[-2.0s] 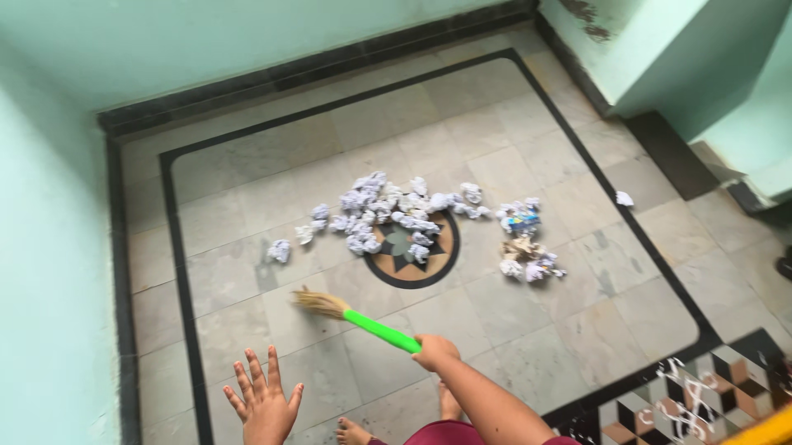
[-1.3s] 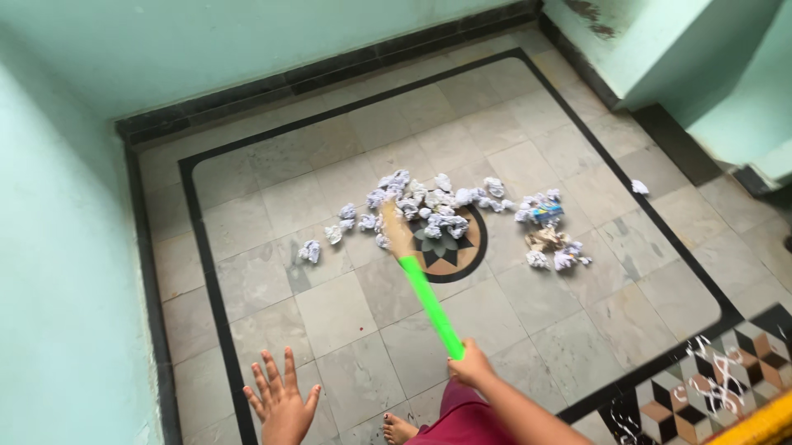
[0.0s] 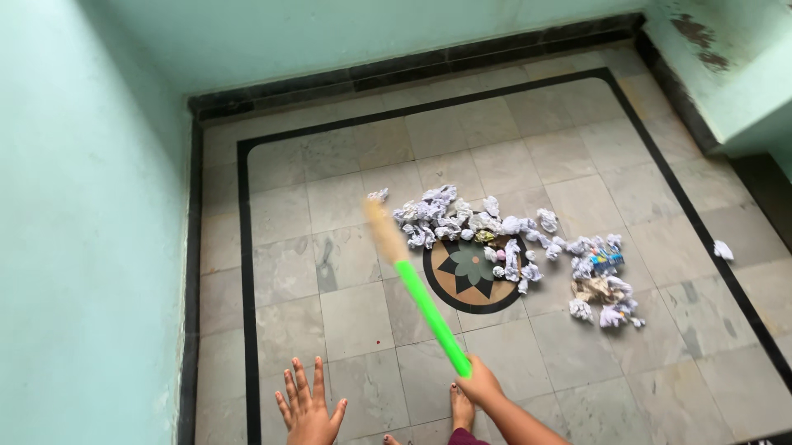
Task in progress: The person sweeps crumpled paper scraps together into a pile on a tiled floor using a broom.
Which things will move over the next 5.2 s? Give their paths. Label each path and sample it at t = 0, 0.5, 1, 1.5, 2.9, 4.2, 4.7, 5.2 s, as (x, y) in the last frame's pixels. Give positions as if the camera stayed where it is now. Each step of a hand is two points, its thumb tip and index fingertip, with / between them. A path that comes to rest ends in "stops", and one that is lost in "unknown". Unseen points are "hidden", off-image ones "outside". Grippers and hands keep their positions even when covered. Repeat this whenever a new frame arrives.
grass broom with green handle: (418, 292) (469, 271) (512, 279) (369, 245) (435, 184) (230, 229) (368, 172) (397, 208)
pile of crumpled paper scraps: (495, 237) (511, 220) (544, 217) (510, 207) (508, 197) (552, 216) stops
left hand: (344, 402)/(316, 362) (346, 405)/(315, 367) (381, 336)/(354, 299) (320, 340)/(295, 301) (295, 252)/(275, 213) (198, 234)/(177, 200) (218, 218)/(207, 185) (284, 178)/(278, 148)
right hand: (455, 376)/(464, 352) (475, 322)/(482, 327) (501, 346)/(506, 344) (405, 285)/(411, 277) (436, 227)/(438, 222) (259, 238)/(272, 242) (366, 212)/(375, 207) (374, 256)/(384, 257)

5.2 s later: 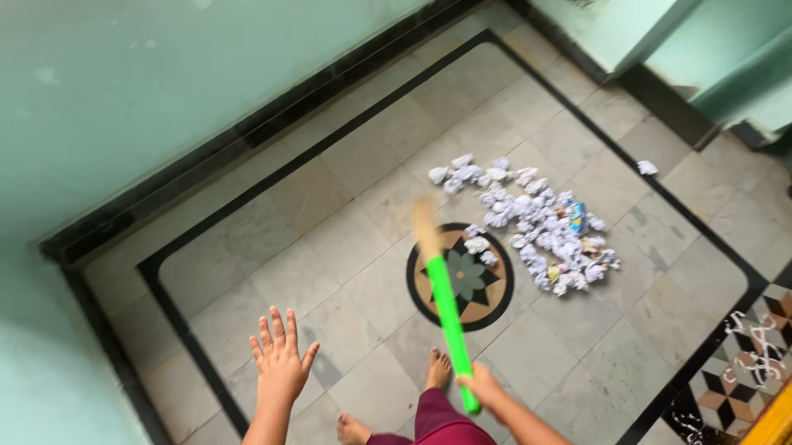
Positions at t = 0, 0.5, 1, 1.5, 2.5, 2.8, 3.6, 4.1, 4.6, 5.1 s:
grass broom with green handle: (443, 297) (479, 272) (486, 307) (568, 295) (578, 307) (583, 325) (623, 437) (661, 356) (662, 397) outside
left hand: (317, 345)/(289, 312) (362, 322)/(338, 289) (406, 308)/(382, 276) (419, 300)/(395, 267) (450, 208)/(446, 174) (496, 213)/(502, 187) (574, 237)/(587, 208) (571, 235)/(582, 201) (592, 257)/(603, 221) (663, 269)/(692, 228)
right hand: (455, 369)/(462, 361) (509, 331)/(508, 325) (547, 378)/(548, 357) (601, 373)/(611, 366) (623, 373)/(632, 374) (624, 412)/(637, 414) outside (640, 438)/(644, 441) (635, 424)/(631, 429) (739, 433)/(739, 423)

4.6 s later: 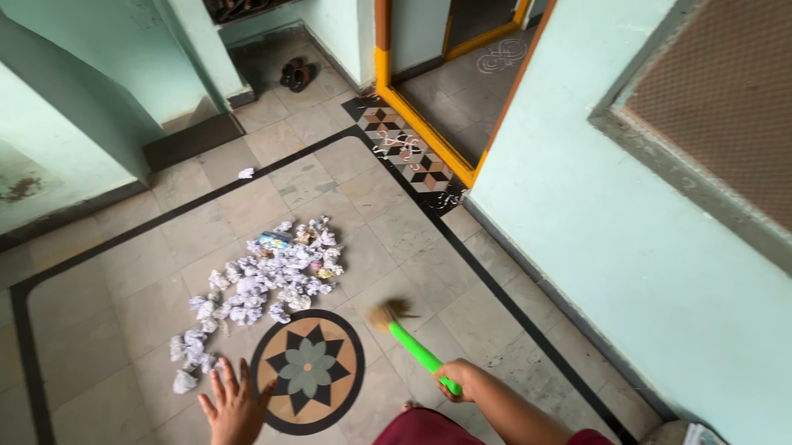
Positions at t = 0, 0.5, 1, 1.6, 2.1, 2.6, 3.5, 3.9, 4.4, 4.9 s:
grass broom with green handle: (412, 344) (395, 270) (303, 284) (164, 269) (128, 283) (144, 267) (211, 298) (234, 335) (205, 334) (208, 322)
left hand: (275, 379)/(241, 356) (300, 327)/(269, 293) (297, 303)/(286, 242) (209, 253)/(215, 220) (171, 266)/(174, 232) (188, 252)/(193, 215) (258, 278)/(259, 248) (224, 329)/(229, 296) (219, 317)/(224, 291) (228, 308)/(236, 277)
right hand: (431, 376)/(435, 380) (434, 332)/(429, 318) (430, 302)/(400, 276) (387, 231)/(369, 214) (365, 250)/(349, 232) (384, 220)/(360, 209) (418, 239)/(403, 225) (388, 259)/(374, 250) (382, 248)/(368, 241) (404, 256)/(384, 242)

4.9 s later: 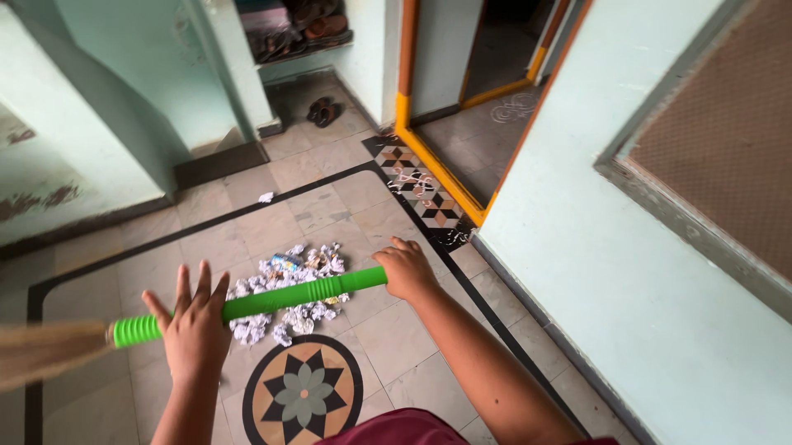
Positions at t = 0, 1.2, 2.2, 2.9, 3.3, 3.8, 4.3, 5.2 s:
grass broom with green handle: (192, 318) (320, 324) (436, 367) (390, 392) (379, 358) (459, 374) (510, 348) (488, 286)
left hand: (214, 306)/(225, 276) (264, 388)/(250, 345) (291, 425)/(271, 392) (284, 431)/(259, 398) (285, 425)/(253, 396) (335, 417)/(316, 376) (349, 381)/(326, 343) (314, 302)/(294, 269)
right hand: (394, 272)/(376, 256) (435, 423)/(442, 407) outside outside (490, 425)/(476, 404) (491, 428)/(495, 424) (512, 392)/(519, 394) (489, 323)/(496, 331)

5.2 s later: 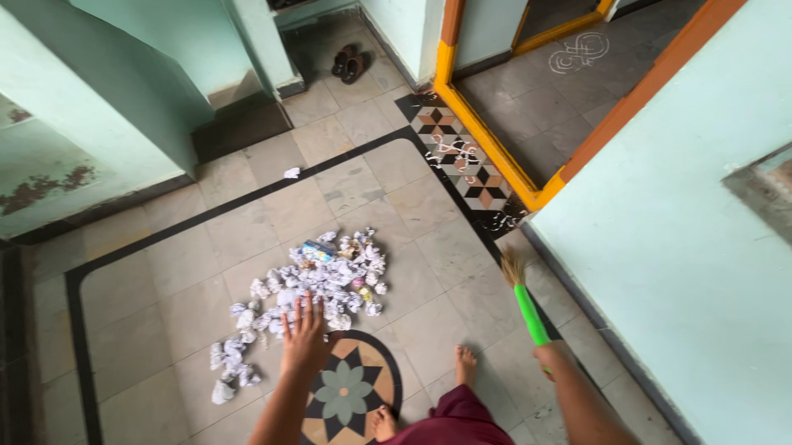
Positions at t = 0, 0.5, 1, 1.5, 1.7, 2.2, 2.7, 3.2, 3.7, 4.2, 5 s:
grass broom with green handle: (527, 309) (469, 285) (532, 268) (476, 226) (503, 229) (442, 192) (464, 159) (429, 135) (380, 135) (323, 109) (308, 157)
pile of crumpled paper scraps: (309, 284) (309, 284) (309, 284) (309, 284) (309, 284) (309, 284) (309, 284) (309, 284) (309, 284) (309, 284) (280, 230)
blue wrapper: (318, 251) (318, 251) (318, 251) (318, 251) (318, 251) (318, 251) (318, 251) (318, 251) (318, 251) (318, 251) (276, 227)
left hand: (341, 334)/(318, 297) (372, 309)/(348, 278) (403, 277)/(377, 247) (380, 271)/(354, 246) (369, 256)/(345, 229) (353, 227)/(328, 200) (362, 191)/(332, 172) (363, 185)/(331, 174) (347, 180)/(316, 172) (337, 176)/(307, 173) (336, 185)/(308, 184)
right hand: (528, 351)/(535, 360) (520, 324)/(524, 321) (527, 302)/(531, 305) (531, 279)/(527, 270) (509, 276)/(514, 277) (494, 235)/(496, 232) (482, 182)/(485, 181) (479, 149)/(472, 145) (422, 143)/(419, 143) (390, 96)/(373, 92) (354, 132)/(346, 137)

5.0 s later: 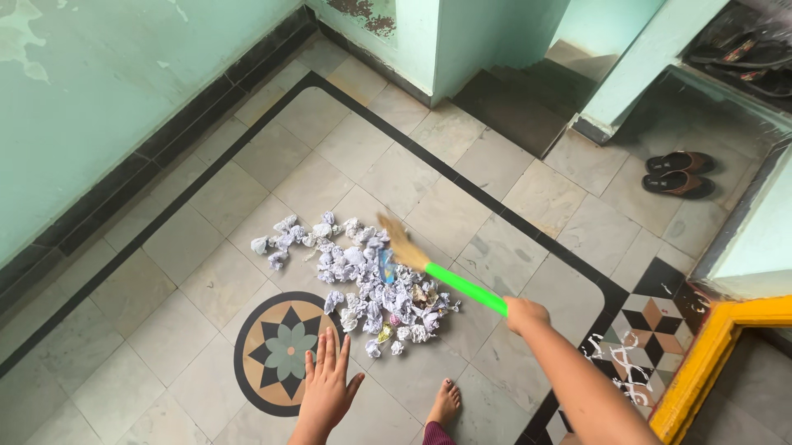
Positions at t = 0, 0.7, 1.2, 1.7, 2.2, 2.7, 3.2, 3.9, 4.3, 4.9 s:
grass broom with green handle: (445, 276) (469, 342) (495, 411) (418, 422) (483, 409) outside (315, 440) outside (85, 411) (171, 333)
pile of crumpled paper scraps: (371, 278) (343, 321) (343, 321) (347, 321) (379, 282) (379, 282) (379, 282) (379, 282) (379, 282) (235, 335)
blue wrapper: (387, 263) (369, 282) stops
left hand: (363, 374)/(344, 336) (284, 438)/(264, 388) outside/(245, 429) outside/(219, 444) outside/(300, 426) outside outside outside outside outside
right hand: (518, 318)/(507, 308) (505, 414)/(509, 404) outside outside outside outside outside outside outside (191, 376)/(209, 375)

